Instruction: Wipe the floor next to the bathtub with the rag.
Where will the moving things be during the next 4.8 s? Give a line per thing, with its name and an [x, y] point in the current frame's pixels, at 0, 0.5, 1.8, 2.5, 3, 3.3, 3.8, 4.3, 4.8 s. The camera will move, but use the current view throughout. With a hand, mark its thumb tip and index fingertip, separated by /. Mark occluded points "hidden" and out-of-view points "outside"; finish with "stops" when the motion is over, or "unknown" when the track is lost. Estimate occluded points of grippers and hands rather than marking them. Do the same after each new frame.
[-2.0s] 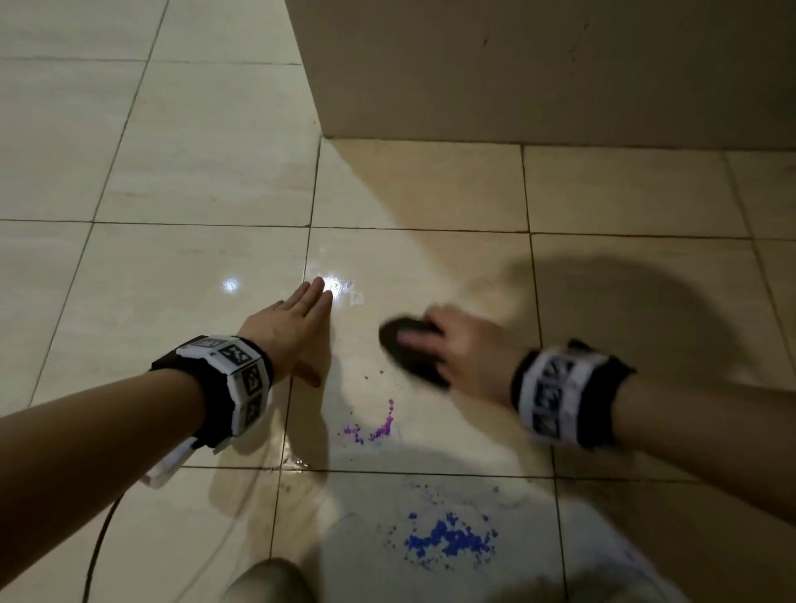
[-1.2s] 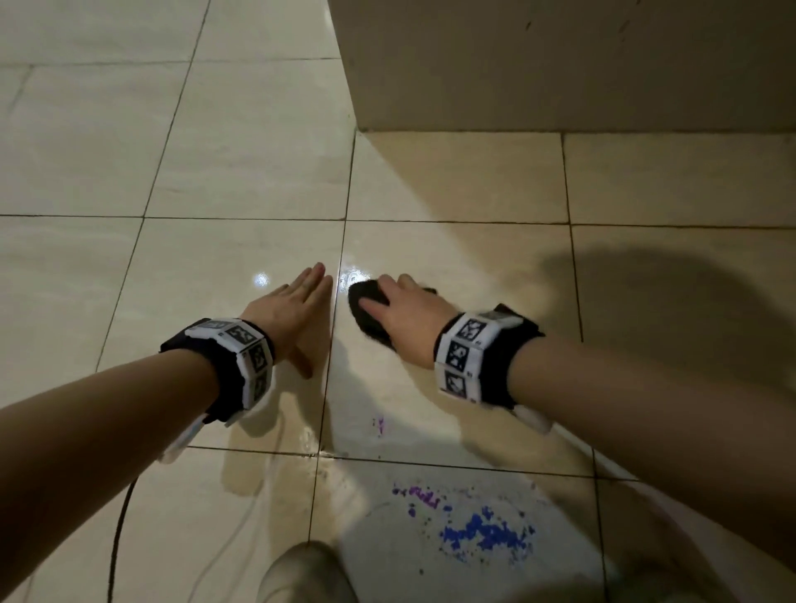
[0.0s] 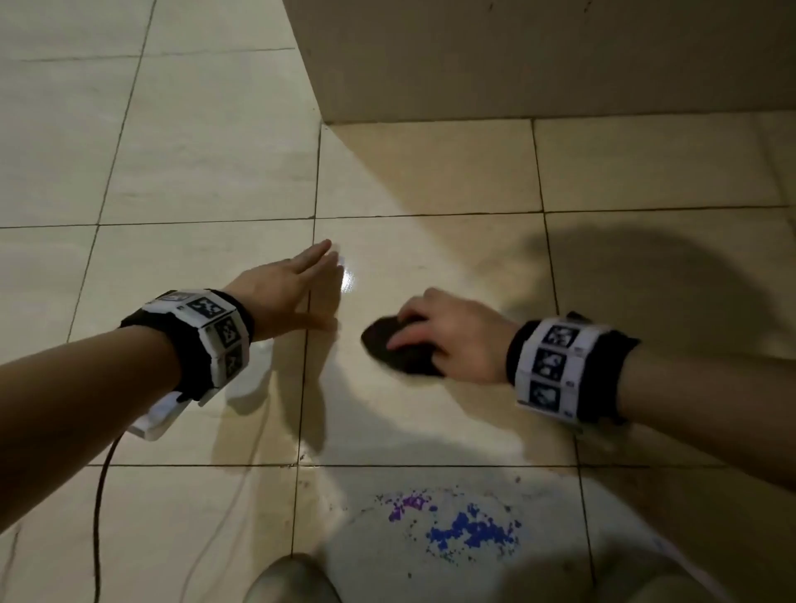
black rag: [399, 347] [478, 425] [426, 328] [337, 331] [365, 469] [276, 387] [347, 468] [213, 280] outside
left hand: [333, 320]/[337, 241] [363, 355]/[373, 266] [355, 357]/[369, 268] [265, 321]/[303, 274] [270, 337]/[297, 289] [232, 327]/[296, 283] [217, 336]/[282, 286] [120, 305]/[147, 248] outside
right hand: [419, 357]/[378, 345] [514, 460]/[477, 429] [460, 343]/[416, 323] [362, 354]/[319, 322] [381, 484]/[347, 487] [296, 400]/[262, 380] [375, 506]/[358, 503] [243, 294]/[204, 294] outside

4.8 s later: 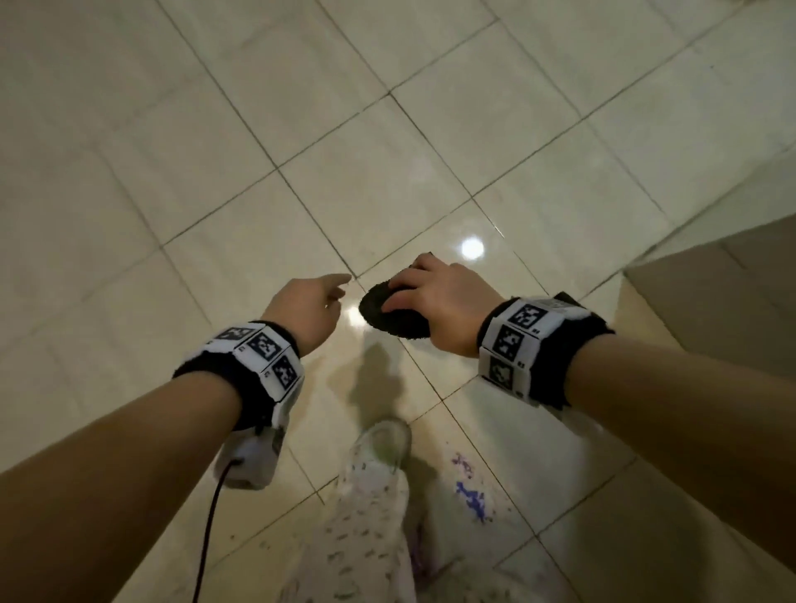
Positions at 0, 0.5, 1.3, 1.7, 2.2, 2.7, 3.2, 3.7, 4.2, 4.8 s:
black rag: [394, 310] [69, 337] outside outside outside outside outside outside outside outside
left hand: [336, 299]/[352, 272] [59, 402]/[84, 368] outside outside outside outside outside outside outside outside
right hand: [420, 319]/[382, 299] [100, 337]/[41, 329] outside outside outside outside outside outside outside outside

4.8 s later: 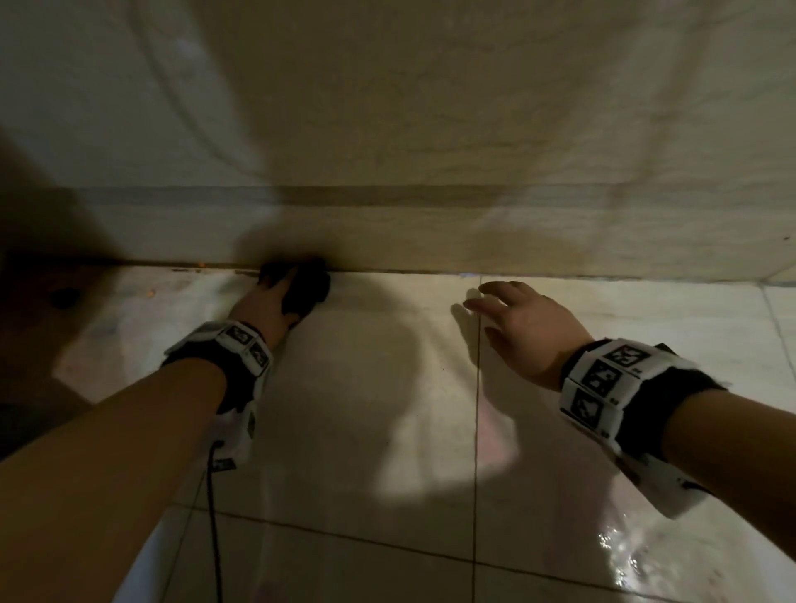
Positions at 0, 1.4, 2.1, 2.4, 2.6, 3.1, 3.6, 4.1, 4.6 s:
black rag: [300, 283] [355, 359] [386, 291] [487, 522] [442, 327] [548, 492] [487, 508] [508, 323] [585, 297]
left hand: [306, 308]/[296, 261] [340, 381]/[348, 325] [377, 312]/[375, 265] [451, 532]/[487, 492] [429, 361]/[431, 300] [529, 524]/[550, 437] [430, 482]/[424, 348] stops
right hand: [487, 320]/[462, 289] [535, 360]/[500, 336] [550, 377]/[518, 330] [559, 369]/[519, 334] [562, 369]/[522, 333] [595, 411]/[556, 388] [532, 557]/[486, 510] [512, 330]/[501, 299] [587, 303]/[569, 265]

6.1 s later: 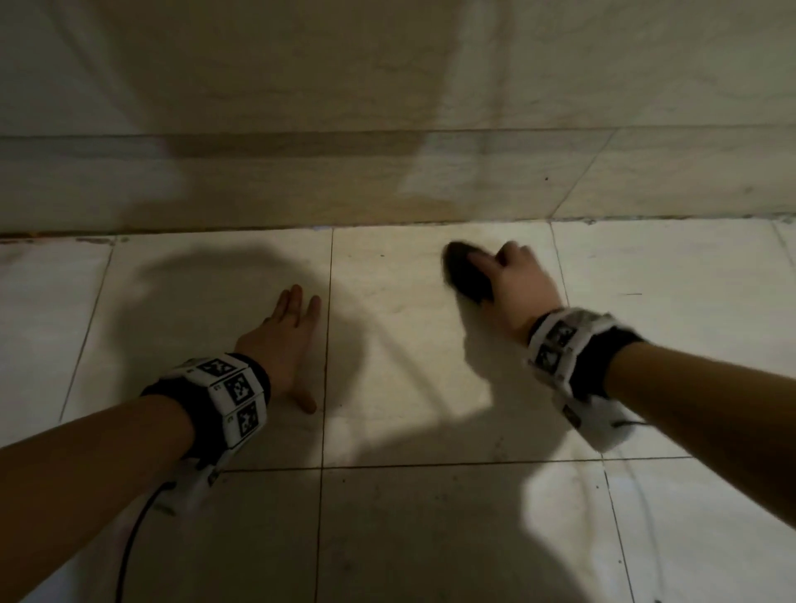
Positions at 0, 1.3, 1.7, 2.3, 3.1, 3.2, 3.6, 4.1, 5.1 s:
black rag: [471, 271] [560, 309] [500, 425] [529, 329] [519, 521] [517, 515] [514, 504] [568, 518] outside
left hand: [316, 411]/[314, 295] [315, 410]/[309, 301] [320, 408]/[310, 305] [349, 478]/[317, 373] [347, 538]/[333, 422] [353, 542]/[333, 425] outside/[364, 510] outside/[371, 525] outside/[364, 530]
right hand: [482, 285]/[473, 244] [568, 330]/[566, 286] [524, 479]/[501, 429] [549, 344]/[535, 303] [526, 532]/[522, 501] [527, 528]/[517, 483] [515, 495]/[512, 473] [585, 543]/[554, 483] outside

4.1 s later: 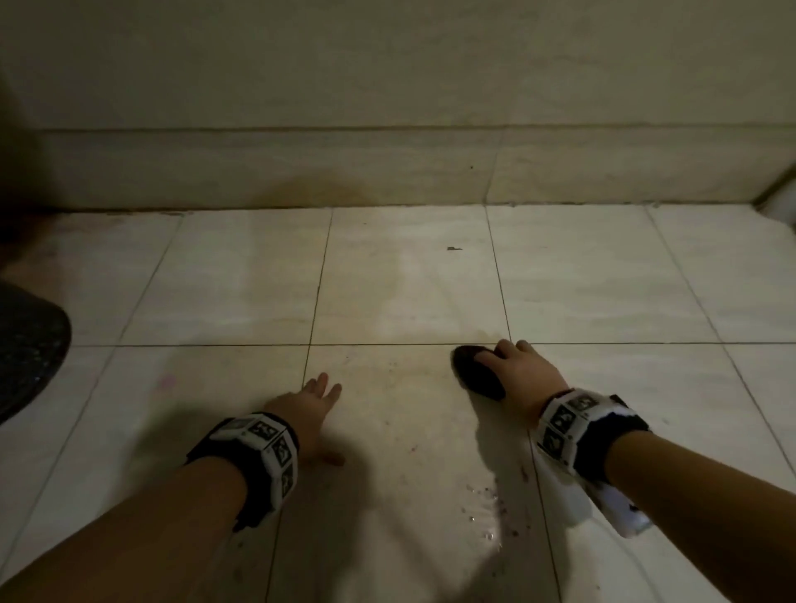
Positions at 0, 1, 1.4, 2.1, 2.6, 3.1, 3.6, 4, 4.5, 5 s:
black rag: [480, 370] [462, 482] [415, 398] [389, 372] [391, 431] [269, 354] [138, 353] [230, 412] [229, 321] [327, 476]
left hand: [348, 457]/[340, 376] [335, 452]/[335, 380] [332, 448]/[335, 380] [325, 449]/[327, 374] [363, 459]/[364, 407] [247, 361]/[255, 339] [135, 369]/[120, 342] [207, 435]/[216, 378] [224, 330]/[221, 300] [269, 536]/[317, 478]
right hand: [491, 384]/[471, 349] [472, 542]/[460, 485] [424, 409]/[414, 377] [399, 380]/[385, 351] [412, 441]/[395, 406] [407, 380]/[398, 362] [344, 422]/[335, 365] [345, 421]/[336, 366] [361, 416]/[354, 372] [389, 420]/[376, 379]

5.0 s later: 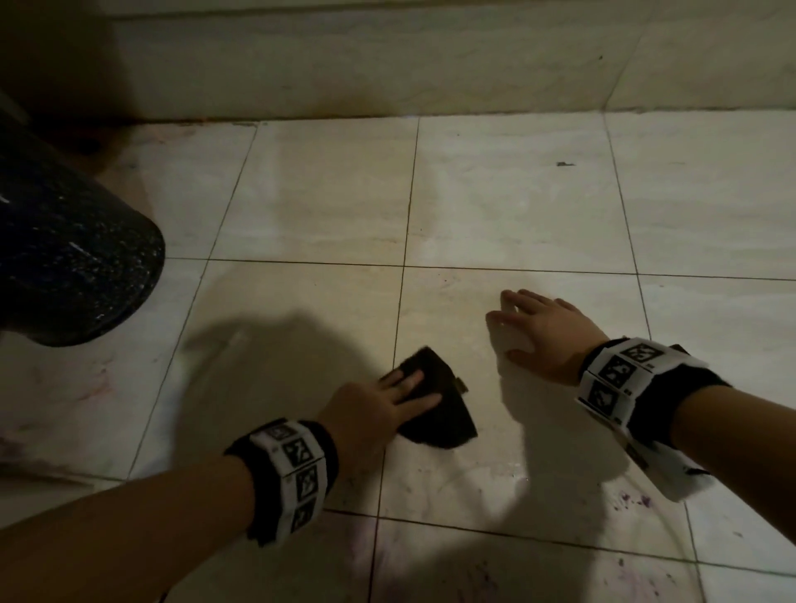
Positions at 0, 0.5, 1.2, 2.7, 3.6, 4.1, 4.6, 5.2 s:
black rag: [432, 399] [194, 335] [165, 397] [435, 465] [431, 434] [518, 316] [579, 318] [638, 349]
left hand: [376, 449]/[422, 400] [189, 355]/[185, 311] [155, 412]/[152, 366] [359, 435]/[364, 334] [362, 453]/[363, 336] [360, 456]/[362, 336] [428, 443]/[431, 344] [441, 447]/[442, 341]
right hand: [500, 348]/[483, 306] [468, 367]/[447, 323] [483, 385]/[457, 345] [485, 542]/[431, 483] [453, 447]/[426, 446] [524, 330]/[504, 297] [576, 333]/[559, 299] [635, 373]/[619, 329]

